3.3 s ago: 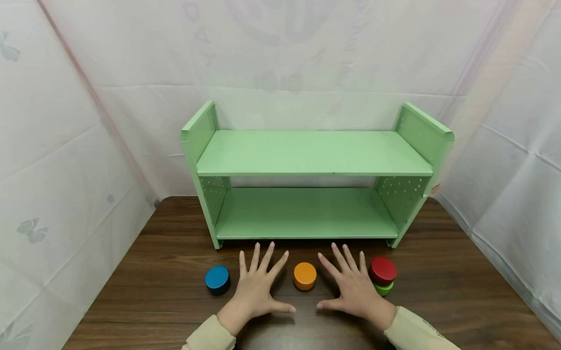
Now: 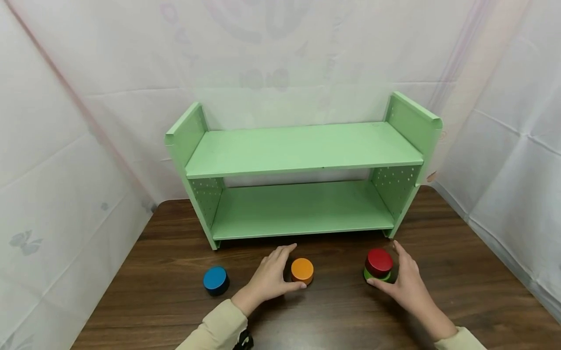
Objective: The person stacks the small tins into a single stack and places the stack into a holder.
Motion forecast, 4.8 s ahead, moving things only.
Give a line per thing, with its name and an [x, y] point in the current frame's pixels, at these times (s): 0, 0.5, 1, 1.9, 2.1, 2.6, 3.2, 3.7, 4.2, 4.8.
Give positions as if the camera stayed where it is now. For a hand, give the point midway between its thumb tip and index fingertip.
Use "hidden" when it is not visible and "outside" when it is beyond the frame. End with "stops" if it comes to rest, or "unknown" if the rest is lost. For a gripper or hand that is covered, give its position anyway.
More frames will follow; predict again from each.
orange round tin: [302, 271] [302, 271] [302, 271] [301, 272] [300, 272] [298, 270] [297, 266] [301, 266] [299, 260] [303, 260]
red round tin: [379, 262] [379, 262] [380, 262] [376, 265] [375, 264] [374, 265] [368, 264] [366, 265] [359, 265] [351, 265]
green round tin: [375, 276] [375, 276] [375, 276] [369, 279] [367, 278] [366, 280] [362, 280] [360, 280] [354, 281] [347, 281]
right hand: [376, 261] [372, 267] [372, 268] [369, 274] [368, 274] [367, 275] [360, 275] [357, 276] [351, 276] [342, 277]

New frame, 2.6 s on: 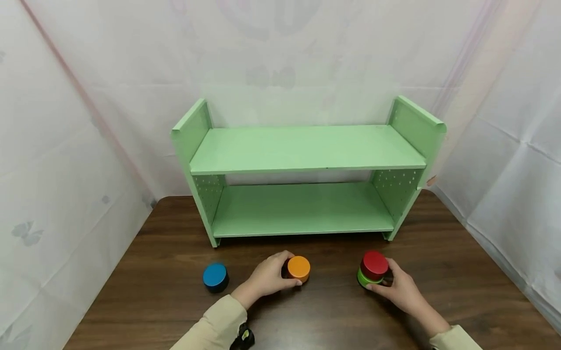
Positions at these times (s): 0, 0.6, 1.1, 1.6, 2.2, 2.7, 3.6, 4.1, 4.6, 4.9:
orange round tin: [298, 269] [298, 266] [301, 265] [300, 259] [304, 259] [308, 256] [312, 252] [317, 253] stops
red round tin: [374, 265] [369, 265] [366, 265] [360, 265] [352, 265] [345, 266] [334, 267] [330, 268] [324, 271] [321, 274]
green round tin: [369, 280] [364, 280] [362, 280] [356, 281] [349, 281] [342, 282] [332, 284] [327, 283] [319, 284] [317, 283]
left hand: [292, 272] [291, 268] [294, 267] [292, 262] [297, 261] [301, 257] [305, 253] [311, 255] stops
right hand: [366, 275] [360, 276] [357, 276] [351, 276] [342, 277] [335, 277] [324, 279] [318, 279] [309, 278] [305, 276]

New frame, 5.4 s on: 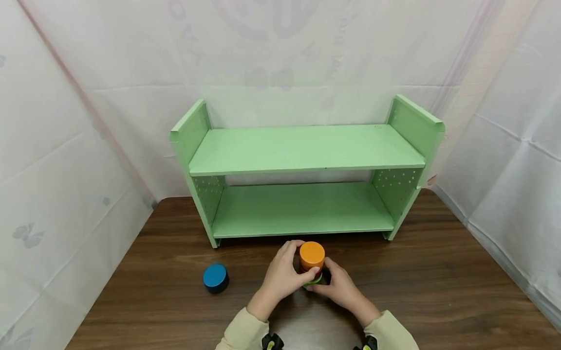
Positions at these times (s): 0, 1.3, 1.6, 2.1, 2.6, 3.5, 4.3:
left hand: [306, 258] [258, 244] [242, 248] [224, 262] [217, 274] [207, 280] [221, 285]

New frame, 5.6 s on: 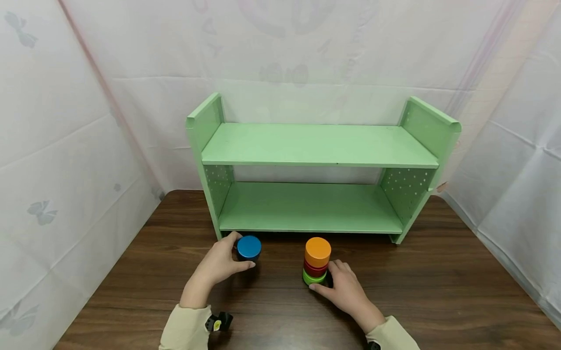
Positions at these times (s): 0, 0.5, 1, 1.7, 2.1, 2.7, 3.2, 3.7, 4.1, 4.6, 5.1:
blue round tin: [249, 250] [254, 246] [258, 247] [260, 243] [263, 243] [268, 242] [273, 241] [280, 240] [283, 240] [288, 239] [292, 240]
left hand: [242, 255] [247, 252] [251, 253] [252, 247] [255, 246] [259, 244] [266, 243] [273, 243] [277, 243] [282, 243] [286, 244]

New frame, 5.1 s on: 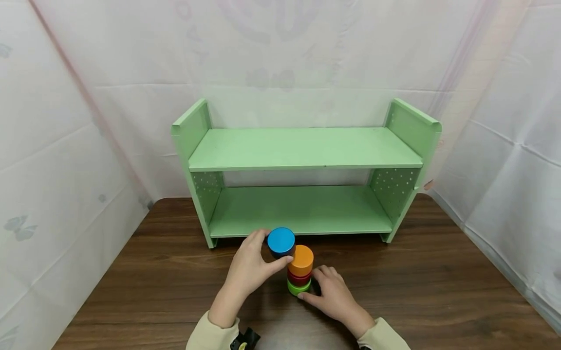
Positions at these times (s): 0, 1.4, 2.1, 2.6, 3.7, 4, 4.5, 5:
blue round tin: [281, 244] [300, 249] stops
left hand: [277, 248] [294, 251] [295, 250] [296, 251] [286, 264] [283, 267] [284, 274] [288, 281]

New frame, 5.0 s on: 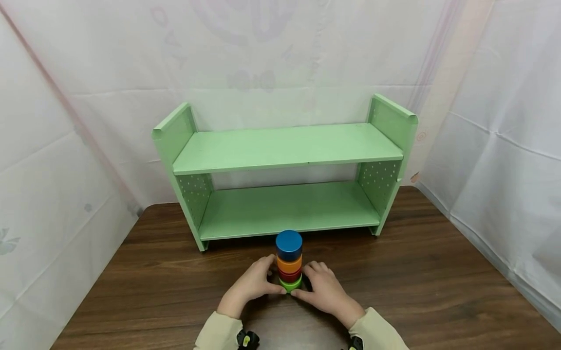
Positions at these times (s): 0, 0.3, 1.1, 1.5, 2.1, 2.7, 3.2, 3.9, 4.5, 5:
blue round tin: [289, 246] [289, 245] [290, 246] [289, 246] [289, 246] [290, 247] [290, 249] [293, 249] [290, 256] [289, 262]
orange round tin: [289, 265] [289, 266] [290, 265] [289, 265] [289, 265] [290, 267] [291, 268] [293, 270] [290, 276] [289, 283]
red round tin: [290, 276] [290, 276] [290, 276] [290, 276] [290, 276] [290, 278] [291, 279] [292, 280] [290, 287] [288, 294]
green round tin: [290, 286] [290, 285] [290, 285] [290, 285] [290, 285] [290, 287] [291, 287] [292, 288] [289, 295] [287, 301]
left hand: [279, 279] [282, 278] [283, 277] [283, 277] [284, 277] [283, 279] [284, 281] [286, 281] [284, 289] [282, 295]
right hand: [286, 284] [287, 284] [285, 280] [285, 280] [285, 281] [286, 283] [286, 283] [286, 284] [283, 292] [282, 298]

